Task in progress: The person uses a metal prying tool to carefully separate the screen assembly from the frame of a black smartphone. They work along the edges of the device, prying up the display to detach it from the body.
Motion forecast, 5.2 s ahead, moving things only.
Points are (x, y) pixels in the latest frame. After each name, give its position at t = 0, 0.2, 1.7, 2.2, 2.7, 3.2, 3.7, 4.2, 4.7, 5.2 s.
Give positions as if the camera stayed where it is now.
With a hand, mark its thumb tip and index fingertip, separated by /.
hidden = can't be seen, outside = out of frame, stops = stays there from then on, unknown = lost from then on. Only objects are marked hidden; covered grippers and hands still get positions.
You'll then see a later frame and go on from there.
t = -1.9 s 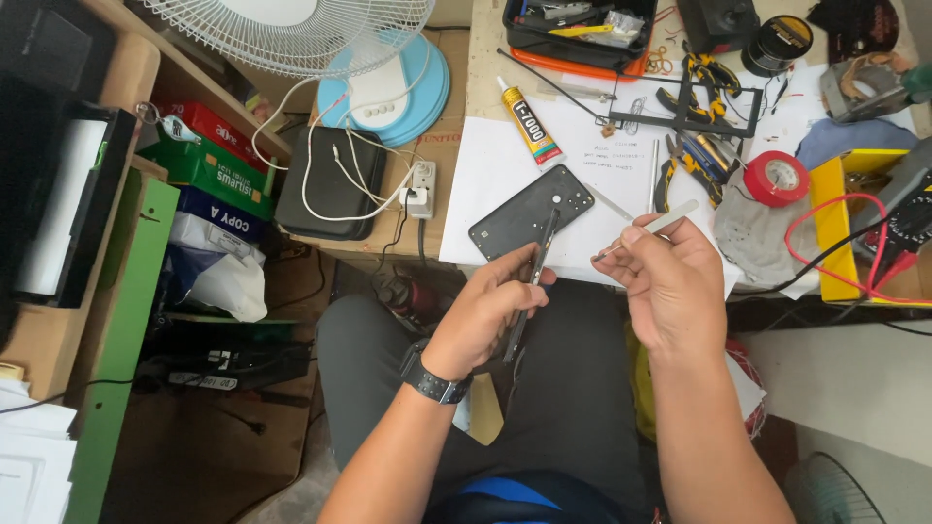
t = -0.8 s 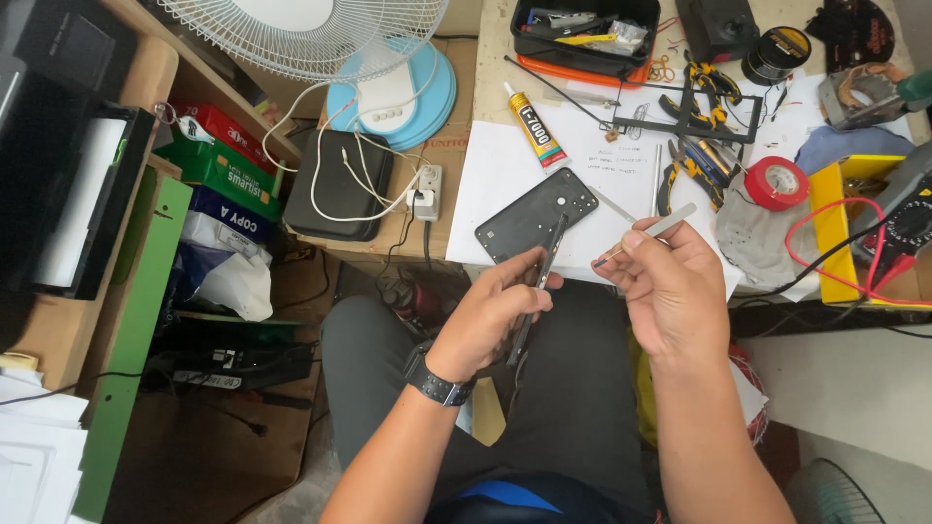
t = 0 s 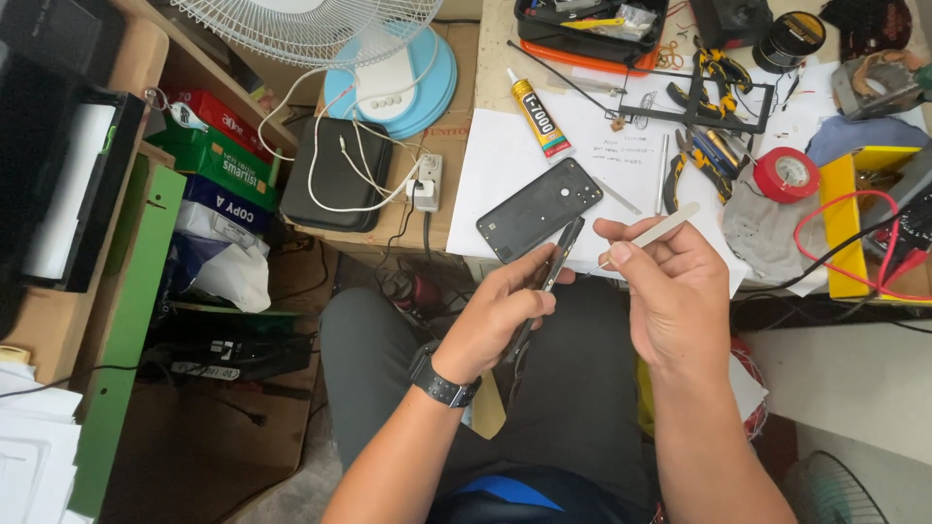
flat metal prying tool: (644, 239) (636, 241) (602, 248) stops
right hand: (615, 246)/(629, 231) (609, 247)/(623, 232) (576, 259)/(592, 229) (577, 260)/(592, 233) stops

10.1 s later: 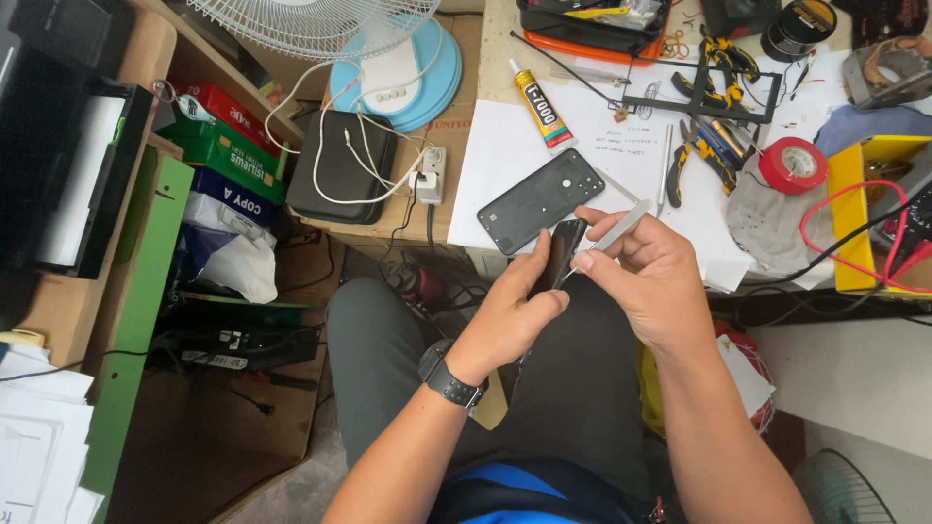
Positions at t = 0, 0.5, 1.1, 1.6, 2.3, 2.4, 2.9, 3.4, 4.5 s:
flat metal prying tool: (604, 242) (605, 242) (606, 242) (672, 218) (607, 267) (607, 268) (592, 262) (593, 261) (600, 267)
right hand: (577, 258)/(587, 240) (578, 257)/(590, 239) (579, 259)/(589, 240) (668, 213)/(651, 215) (564, 268)/(570, 264) (565, 266)/(570, 266) (555, 263)/(556, 268) (574, 254)/(558, 264) (589, 269)/(596, 257)

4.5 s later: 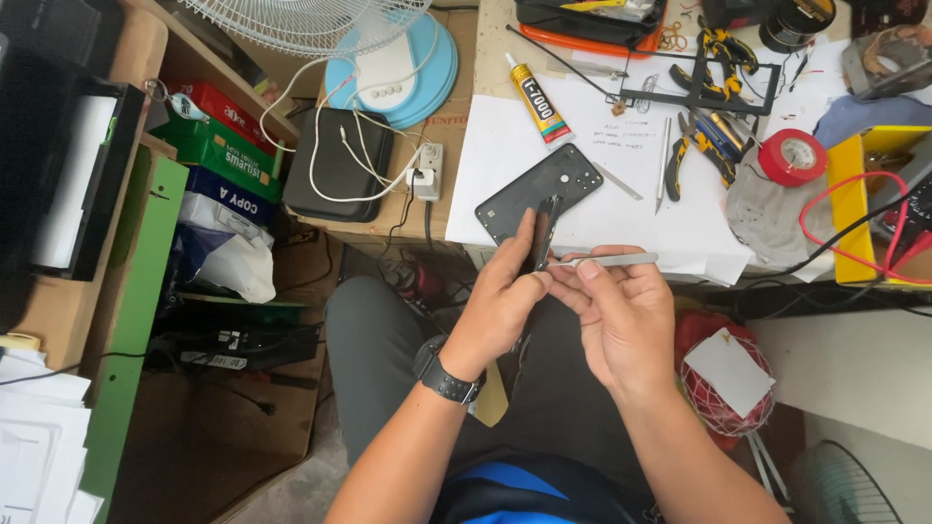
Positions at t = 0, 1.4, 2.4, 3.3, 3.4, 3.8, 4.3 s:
flat metal prying tool: (600, 262) (570, 321) (567, 320) (570, 319) (570, 320) (578, 318) (637, 271)
left hand: (544, 282)/(531, 209) (535, 273)/(528, 214) (528, 266)/(527, 215) (535, 255)/(530, 214) (538, 258)/(530, 213) (541, 263)/(539, 220) (531, 253)/(536, 219)
right hand: (588, 264)/(595, 251) (558, 308)/(562, 311) (558, 305)/(550, 311) (558, 305)/(554, 310) (559, 304)/(555, 309) (560, 308)/(565, 306) (634, 262)/(623, 260)

